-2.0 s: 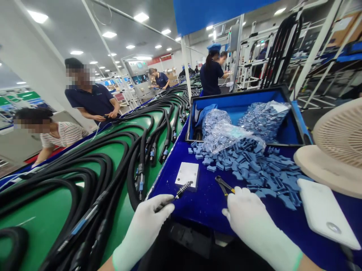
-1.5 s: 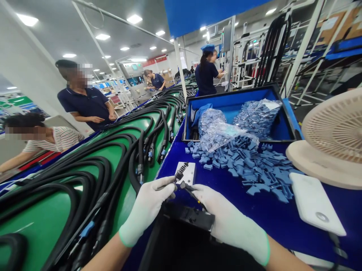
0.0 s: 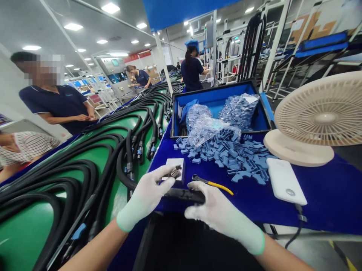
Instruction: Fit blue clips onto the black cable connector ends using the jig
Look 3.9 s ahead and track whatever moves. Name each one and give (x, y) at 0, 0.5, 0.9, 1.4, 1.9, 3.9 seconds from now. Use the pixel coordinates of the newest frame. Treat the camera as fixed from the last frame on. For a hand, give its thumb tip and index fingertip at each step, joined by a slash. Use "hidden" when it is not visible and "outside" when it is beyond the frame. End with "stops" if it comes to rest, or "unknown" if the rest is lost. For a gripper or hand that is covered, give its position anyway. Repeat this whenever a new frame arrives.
black cable with connector: (178, 194) (185, 196) (182, 187) (149, 169) (156, 159) hidden
left hand: (175, 179)/(179, 168) (182, 198)/(196, 192) (182, 195)/(181, 182) (153, 149)/(151, 148) (164, 147)/(161, 145) (93, 200)/(96, 204)
right hand: (191, 208)/(188, 186) (190, 211)/(182, 176) (193, 202)/(190, 179) (196, 162)/(193, 159) (180, 164)/(184, 166) (121, 239)/(119, 218)

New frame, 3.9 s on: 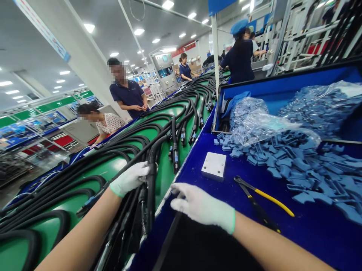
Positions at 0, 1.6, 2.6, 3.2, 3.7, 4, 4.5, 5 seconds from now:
black cable with connector: (149, 184) (211, 203) (224, 189) (235, 182) (228, 184) (219, 183) (200, 146) (207, 144)
yellow-handled cutting pliers: (256, 195) (225, 185) hidden (290, 187) (290, 187) (290, 187) (290, 187) hidden
left hand: (152, 168)/(152, 172) (206, 175)/(208, 170) (224, 164)/(224, 159) (230, 183)/(238, 178) (225, 191)/(232, 161) (204, 171)/(210, 177) (203, 133)/(201, 131) (211, 136)/(208, 137)
right hand: (172, 206)/(169, 188) (234, 207)/(214, 181) unknown

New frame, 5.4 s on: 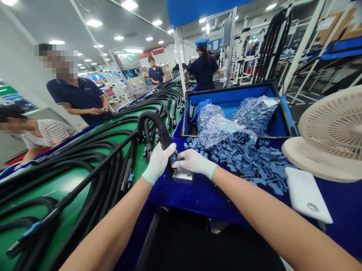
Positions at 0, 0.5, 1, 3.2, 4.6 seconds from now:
black cable with connector: (169, 154) (100, 249) (100, 249) hidden hidden
black cable with connector: hidden hidden hidden (167, 215) (183, 202)
blue plastic clip: (174, 159) (95, 262) (95, 262) hidden hidden
left hand: (173, 142)/(172, 142) (112, 203)/(112, 203) (96, 190)/(93, 196) (159, 202)/(167, 193) (184, 173)/(187, 167)
right hand: (173, 165)/(181, 167) (180, 166)/(179, 167) (179, 170)/(176, 171) (219, 195)/(221, 197) unknown

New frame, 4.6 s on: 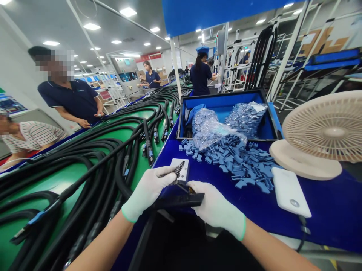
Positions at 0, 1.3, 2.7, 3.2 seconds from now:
black cable with connector: (175, 201) (189, 191) (156, 158) (165, 155)
left hand: (177, 173)/(180, 167) (189, 192)/(197, 192) (163, 144)/(162, 144) (171, 147)/(170, 145)

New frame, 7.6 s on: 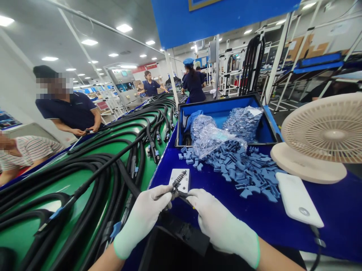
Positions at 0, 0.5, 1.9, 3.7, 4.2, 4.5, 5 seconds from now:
black cable with connector: (180, 229) (183, 225) (189, 201) (164, 167) (164, 164) (146, 177) outside
yellow-handled cutting pliers: (186, 197) (194, 202) (215, 199) stops
blue plastic clip: hidden hidden hidden (186, 169) (168, 170) (149, 181) outside
left hand: (171, 193)/(175, 189) (185, 184)/(186, 176) (191, 202)/(200, 203) (170, 157)/(169, 157) (171, 158)/(169, 155) (147, 160)/(149, 157) (92, 259)/(98, 242)
right hand: (202, 216)/(183, 203) (198, 211)/(189, 191) (196, 219)/(191, 188) (184, 174)/(182, 170) (167, 181)/(176, 180) (167, 181)/(174, 181) (173, 181)/(172, 183)

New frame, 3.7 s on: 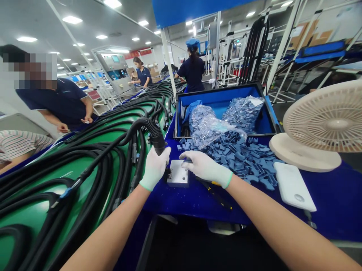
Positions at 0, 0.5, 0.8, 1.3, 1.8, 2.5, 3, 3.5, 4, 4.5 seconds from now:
black cable with connector: (163, 158) (164, 155) (145, 168) outside hidden hidden hidden hidden hidden hidden
black cable with connector: hidden hidden hidden hidden (62, 261) (166, 214) (179, 219) (184, 211) (188, 213) (190, 203)
yellow-handled cutting pliers: (213, 190) (213, 190) (213, 190) (213, 190) (213, 190) (213, 190) (213, 190) (197, 190) (194, 194) (195, 189)
blue plastic clip: (186, 160) (168, 161) (148, 173) outside hidden hidden hidden hidden hidden hidden
left hand: (170, 148)/(168, 148) (170, 149)/(168, 146) (145, 151)/(146, 148) (94, 248)/(99, 232) (58, 216)/(67, 210) (148, 219)/(158, 202) (167, 203)/(171, 200) (172, 182)/(172, 176) (179, 185)/(181, 181) (189, 171)/(192, 164)
right hand: (184, 165)/(182, 161) (167, 172)/(175, 171) (167, 172)/(173, 172) (172, 172)/(171, 173) (154, 215)/(147, 198) (192, 230)/(177, 218) (200, 206)/(202, 199) (205, 202)/(197, 198) (196, 212)/(189, 201) (197, 198)/(200, 195)

